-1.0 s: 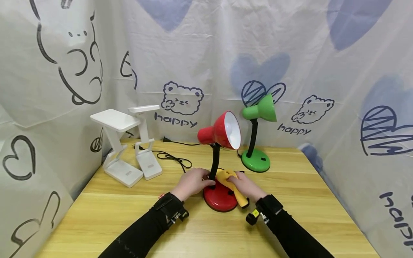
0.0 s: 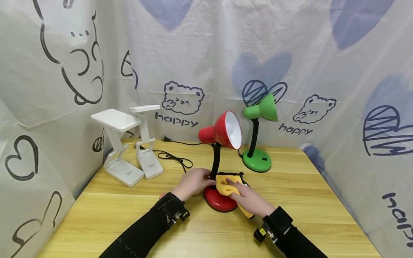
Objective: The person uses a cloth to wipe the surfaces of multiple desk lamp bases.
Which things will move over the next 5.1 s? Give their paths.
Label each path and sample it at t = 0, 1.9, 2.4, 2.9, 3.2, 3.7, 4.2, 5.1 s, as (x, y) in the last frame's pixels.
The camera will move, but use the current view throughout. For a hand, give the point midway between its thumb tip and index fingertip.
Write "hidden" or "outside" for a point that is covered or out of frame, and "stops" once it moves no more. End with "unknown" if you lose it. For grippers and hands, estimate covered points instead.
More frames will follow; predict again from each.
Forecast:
red gooseneck desk lamp: (217, 150) (217, 146) (222, 134) (222, 127) (222, 122) stops
yellow cloth with black trim: (228, 186) (297, 188) stops
small white folding desk lamp: (146, 140) (146, 140) (146, 140) (146, 140) (146, 140) (146, 140) (145, 136) (179, 144)
left hand: (212, 181) (213, 197) (216, 175) unknown
right hand: (225, 188) (309, 182) (313, 184) stops

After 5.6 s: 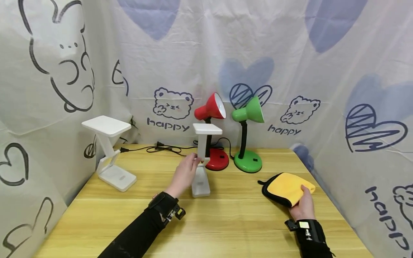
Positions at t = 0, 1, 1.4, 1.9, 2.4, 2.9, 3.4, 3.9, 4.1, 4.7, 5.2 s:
yellow cloth with black trim: (286, 188) (261, 179) (216, 198) (209, 197) (206, 185) (206, 184) (207, 192) (209, 207) (208, 205) (206, 188) (205, 185)
small white folding desk lamp: (202, 155) (213, 161) stops
left hand: (198, 159) (208, 169) stops
right hand: (298, 183) (261, 176) (216, 202) (205, 204) (200, 188) (199, 187) (202, 197) (206, 216) (204, 214) (199, 191) (200, 188)

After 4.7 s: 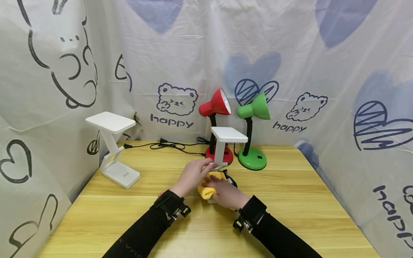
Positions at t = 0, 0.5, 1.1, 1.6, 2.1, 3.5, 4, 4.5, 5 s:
yellow cloth with black trim: (210, 186) (210, 183) (213, 200) (212, 199) (211, 185) (213, 201) (210, 187) (211, 182) (212, 195)
right hand: (204, 189) (205, 186) (210, 208) (209, 206) (204, 188) (210, 207) (206, 191) (206, 182) (209, 201)

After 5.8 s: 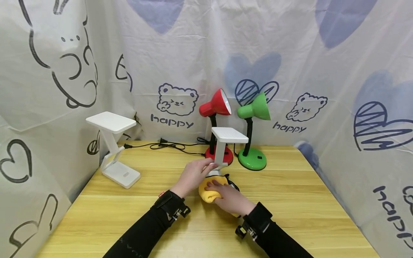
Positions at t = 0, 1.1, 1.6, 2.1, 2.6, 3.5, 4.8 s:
yellow cloth with black trim: (211, 188) (219, 202) (247, 180) (227, 181) (231, 192) (227, 190) (237, 196)
right hand: (207, 193) (218, 208) (246, 174) (220, 174) (225, 189) (223, 182) (232, 191)

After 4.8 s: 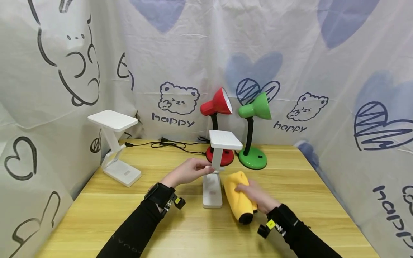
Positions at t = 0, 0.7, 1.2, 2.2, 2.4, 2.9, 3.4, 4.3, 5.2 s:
yellow cloth with black trim: (237, 195) (229, 174) (207, 157) (234, 173) (231, 173) (207, 157) (215, 168) (232, 189) (199, 200)
right hand: (233, 189) (214, 164) (206, 164) (220, 165) (213, 164) (206, 163) unknown

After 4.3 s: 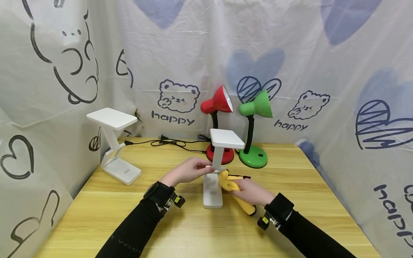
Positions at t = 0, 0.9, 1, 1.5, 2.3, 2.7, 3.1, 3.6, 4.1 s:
yellow cloth with black trim: (232, 188) (199, 199) (199, 195) (193, 193) (196, 204) (198, 207) (193, 200) (192, 193) (194, 201)
right hand: (226, 190) (199, 211) (199, 206) (197, 192) (198, 210) (198, 219) (198, 204) (194, 187) (199, 204)

